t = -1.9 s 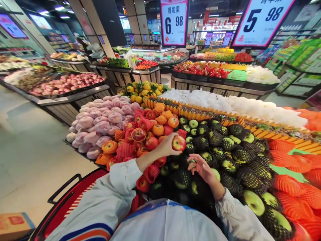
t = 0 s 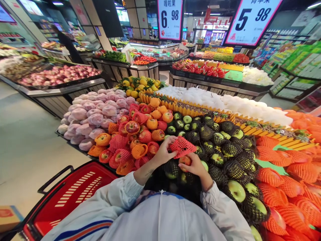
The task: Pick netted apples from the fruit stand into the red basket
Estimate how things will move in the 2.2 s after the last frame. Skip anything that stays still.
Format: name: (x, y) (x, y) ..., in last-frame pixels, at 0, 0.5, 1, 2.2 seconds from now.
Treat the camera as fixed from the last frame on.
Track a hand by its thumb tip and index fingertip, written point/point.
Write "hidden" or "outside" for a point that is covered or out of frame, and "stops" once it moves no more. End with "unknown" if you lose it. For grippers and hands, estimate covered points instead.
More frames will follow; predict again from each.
red foam net sleeve: (182, 147) (180, 159) (181, 167) (188, 167)
left hand: (178, 152)/(178, 141) (180, 158)/(178, 156) (168, 156)/(174, 152) (180, 161)/(186, 156)
right hand: (179, 165)/(181, 156) (183, 161)/(183, 156) (187, 162)/(187, 169) (182, 164)/(191, 166)

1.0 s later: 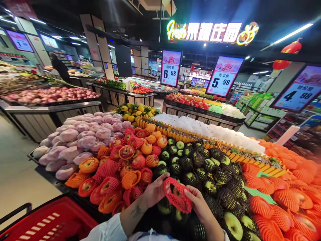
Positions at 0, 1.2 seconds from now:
left hand: (165, 183)/(170, 179) (174, 190)/(180, 185)
right hand: (184, 189)/(183, 198) (177, 194)/(185, 196)

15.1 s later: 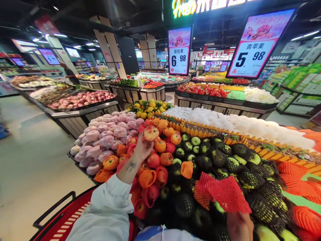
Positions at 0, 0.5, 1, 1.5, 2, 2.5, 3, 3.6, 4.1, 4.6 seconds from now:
bunch of red and orange foam nets: (205, 189) (211, 198) stops
red-yellow apple: (151, 133) (183, 197) outside (187, 225) (201, 234) (207, 223) (196, 225) (199, 233) (197, 238) (199, 235)
red foam net sleeve: (230, 194) (216, 228) outside (187, 225) (200, 234) (207, 225) (199, 228) (203, 233) outside (203, 237)
left hand: (146, 132)/(152, 134) (178, 210)/(179, 183) outside/(199, 217) (174, 213)/(188, 206) (187, 219)/(204, 220) outside/(200, 202) outside/(199, 206) outside/(200, 212) outside/(211, 226) outside/(207, 221)
right hand: (230, 208)/(230, 205) (208, 229)/(199, 205) outside/(191, 225) outside/(208, 225) outside/(208, 216) (199, 232)/(213, 208) (214, 230)/(209, 217) (212, 225)/(192, 218) (207, 228)/(195, 220) outside/(201, 207)

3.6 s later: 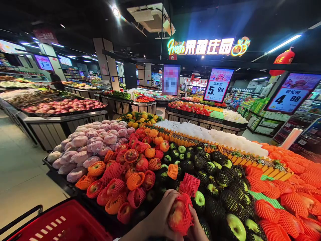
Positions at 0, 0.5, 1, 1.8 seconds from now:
red-yellow apple: (180, 215) (178, 219) (180, 216) (155, 150)
red foam net sleeve: (183, 214) (182, 221) (182, 216) (156, 149)
left hand: outside/(181, 200) outside/(189, 206) outside/(186, 204) (159, 156)/(154, 142)
right hand: (190, 206)/(174, 206) (186, 210)/(177, 210) (187, 217)/(183, 197) (193, 193)/(201, 183)

